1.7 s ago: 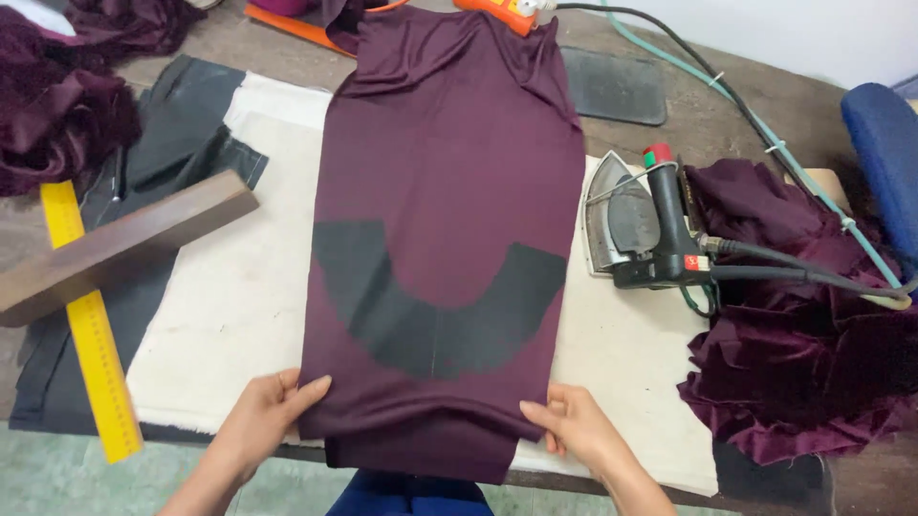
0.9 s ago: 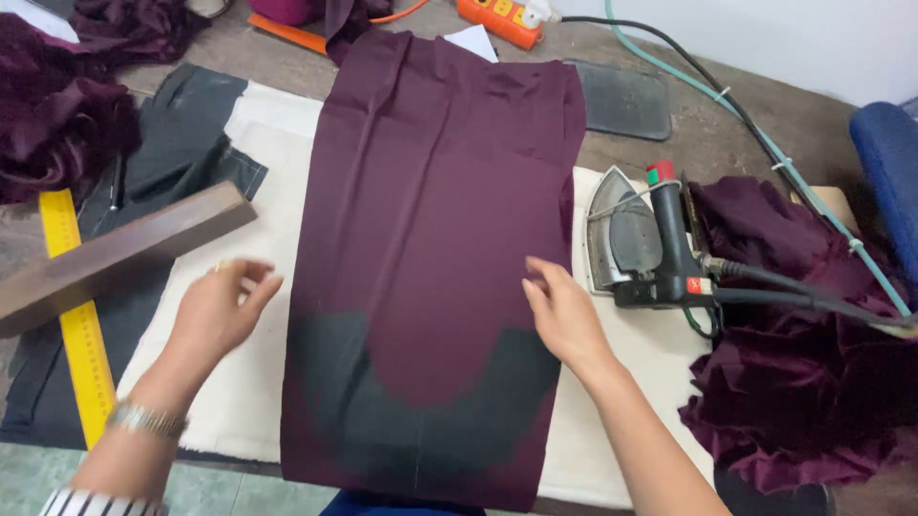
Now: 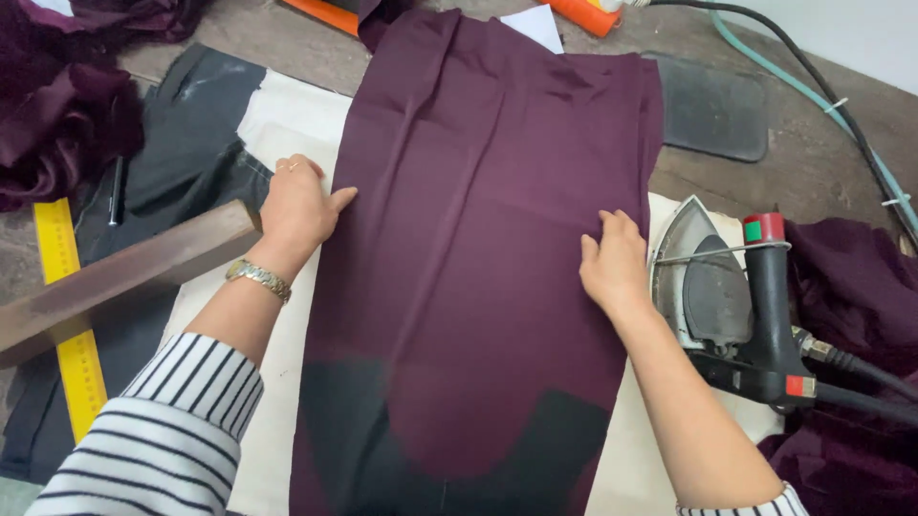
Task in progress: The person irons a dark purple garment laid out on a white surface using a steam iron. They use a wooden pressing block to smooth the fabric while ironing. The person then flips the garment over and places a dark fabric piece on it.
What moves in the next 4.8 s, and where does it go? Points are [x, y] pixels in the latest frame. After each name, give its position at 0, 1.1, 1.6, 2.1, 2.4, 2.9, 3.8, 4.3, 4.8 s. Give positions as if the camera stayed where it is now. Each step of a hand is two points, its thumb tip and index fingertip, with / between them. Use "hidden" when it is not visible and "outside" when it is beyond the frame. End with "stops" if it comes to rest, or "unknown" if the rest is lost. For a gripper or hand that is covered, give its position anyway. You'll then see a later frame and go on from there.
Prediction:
dark purple garment: [473, 272] [472, 265] [470, 261] [477, 258] [488, 249] [489, 239] [508, 250] [495, 251] [495, 251]
steam iron: [729, 301] [729, 301] [713, 299] [720, 279] [722, 273] [711, 275] [730, 274] stops
left hand: [349, 191]/[315, 183] [408, 239]/[398, 190] [357, 204]/[331, 159] [354, 203]/[328, 164] [541, 364]/[568, 320] [611, 256]/[640, 217] [385, 263]/[376, 205] [371, 257]/[366, 206] [217, 185]/[188, 163]
right hand: [587, 239]/[602, 215] [510, 273]/[533, 237] [732, 244]/[793, 223] [741, 232]/[782, 219] [737, 231]/[776, 220] [733, 225]/[763, 234] [577, 337]/[604, 297] [575, 311]/[602, 275] [544, 288]/[561, 254]

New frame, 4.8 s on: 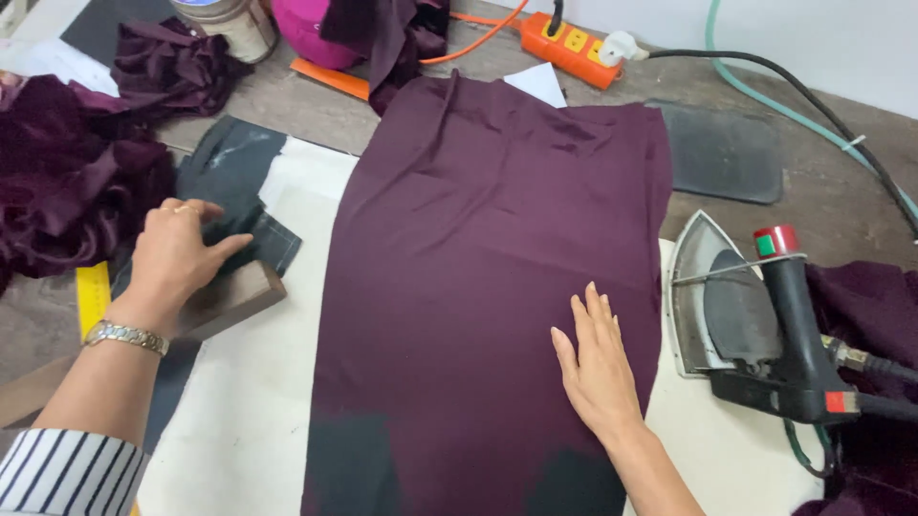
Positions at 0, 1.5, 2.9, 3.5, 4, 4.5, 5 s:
curved black fabric piece: [247, 229] [493, 364] [521, 379] [461, 355] [453, 387] [488, 434] [484, 427]
left hand: [247, 238]/[222, 219] [431, 374]/[444, 335] [523, 345]/[514, 337] [390, 283]/[384, 283] [340, 323]/[335, 321] [357, 357]/[347, 361] [355, 365]/[334, 351]
right hand: [558, 333]/[575, 298] [590, 363]/[561, 355] [600, 362]/[570, 347] [534, 448]/[522, 404] [524, 452]/[520, 380] [603, 430]/[587, 414] [607, 389]/[605, 380]

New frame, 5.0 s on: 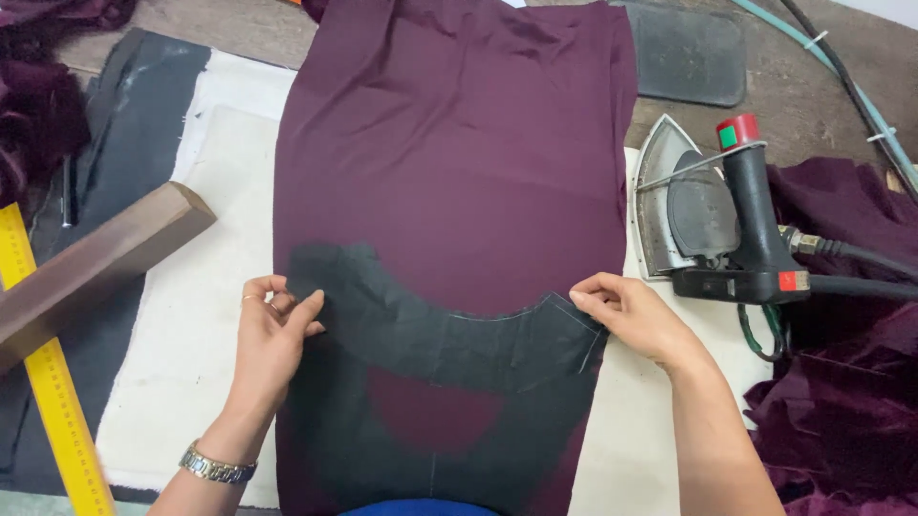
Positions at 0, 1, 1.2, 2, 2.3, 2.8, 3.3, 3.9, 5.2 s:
curved black fabric piece: [452, 348] [450, 334] [450, 334] [445, 319] stops
left hand: [314, 299]/[290, 287] [305, 283]/[278, 260] [303, 289]/[282, 266] [300, 281]/[278, 264] [293, 277]/[274, 259] [293, 276]/[274, 259] [294, 273]/[276, 257] stops
right hand: [570, 299]/[568, 294] [594, 305]/[601, 285] [599, 325]/[603, 296] [594, 305]/[600, 282] [594, 312]/[601, 289] [596, 307]/[602, 287] [607, 304]/[605, 287] [601, 323]/[586, 307] [603, 323]/[589, 308]

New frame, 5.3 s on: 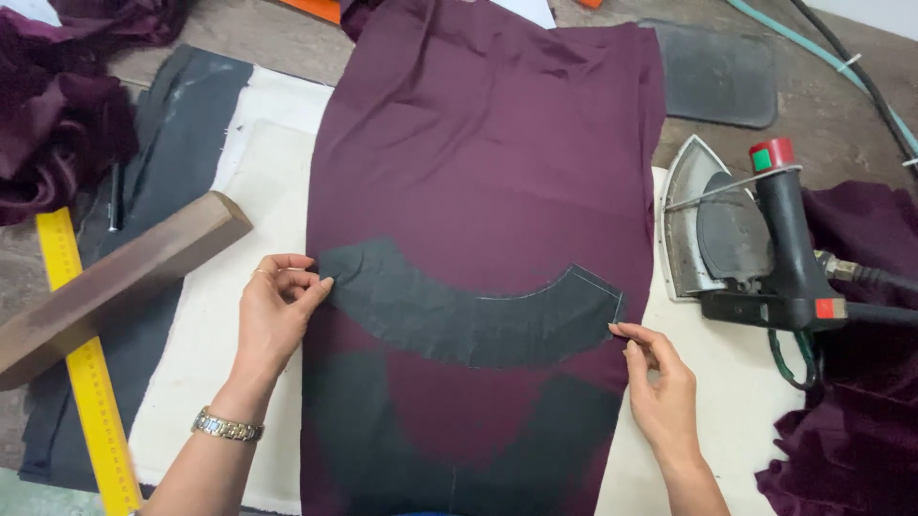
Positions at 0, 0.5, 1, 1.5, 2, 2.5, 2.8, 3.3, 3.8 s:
left hand: [327, 280]/[310, 267] [326, 284]/[304, 268] [327, 282]/[304, 267] [324, 287]/[304, 267] [320, 281]/[295, 266] [369, 322]/[401, 319] [371, 323]/[396, 324] [428, 330]/[437, 295] [313, 284]/[302, 284]
right hand: [632, 346]/[618, 331] [634, 348]/[617, 332] [636, 347]/[619, 332] [631, 343]/[611, 331] [603, 353]/[587, 338] [585, 360]/[564, 348] [588, 359]/[568, 348] [584, 357]/[568, 341] [593, 354]/[578, 339]

